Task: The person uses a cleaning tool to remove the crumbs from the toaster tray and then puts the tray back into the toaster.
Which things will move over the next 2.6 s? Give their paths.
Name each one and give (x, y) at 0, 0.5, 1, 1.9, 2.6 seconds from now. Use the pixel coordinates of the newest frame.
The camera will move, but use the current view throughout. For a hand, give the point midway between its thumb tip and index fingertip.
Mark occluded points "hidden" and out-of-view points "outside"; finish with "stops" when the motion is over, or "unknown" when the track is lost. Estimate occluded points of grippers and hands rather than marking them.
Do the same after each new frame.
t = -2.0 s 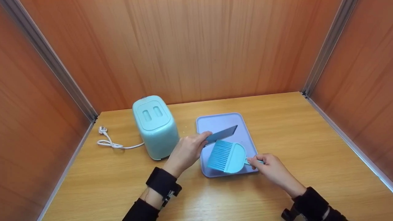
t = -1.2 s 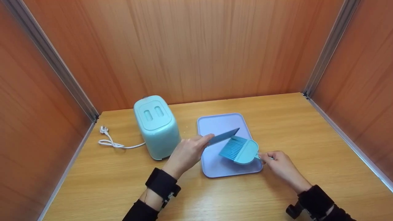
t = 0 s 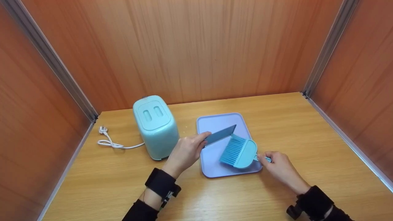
turquoise hand brush: (243, 153) (245, 149) (251, 130) (250, 131) (244, 138)
right hand: (258, 161) (259, 157) (264, 145) (264, 146) (259, 150)

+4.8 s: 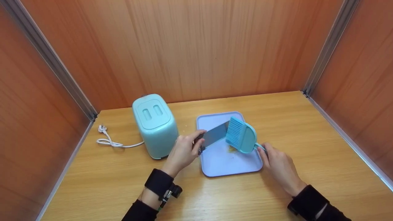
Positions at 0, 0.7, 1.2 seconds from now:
turquoise hand brush: (244, 137) (262, 127) (283, 125)
right hand: (257, 150) (275, 142) (293, 140)

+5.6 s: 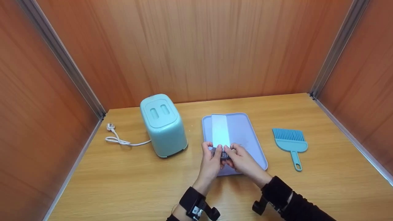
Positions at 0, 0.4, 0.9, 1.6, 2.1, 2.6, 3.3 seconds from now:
metal toaster crumb tray: (220, 134) (218, 135) (216, 136) (210, 146) (202, 159) (193, 172) (188, 173)
left hand: (215, 146) (213, 146) (207, 144) (183, 127) (169, 119) (168, 124) (168, 125)
right hand: (222, 151) (218, 152) (217, 153) (215, 162) (208, 174) (200, 185) (193, 185)

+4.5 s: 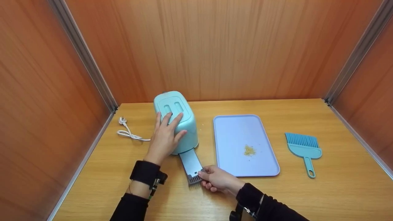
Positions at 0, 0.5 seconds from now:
right hand: (195, 175) (191, 168)

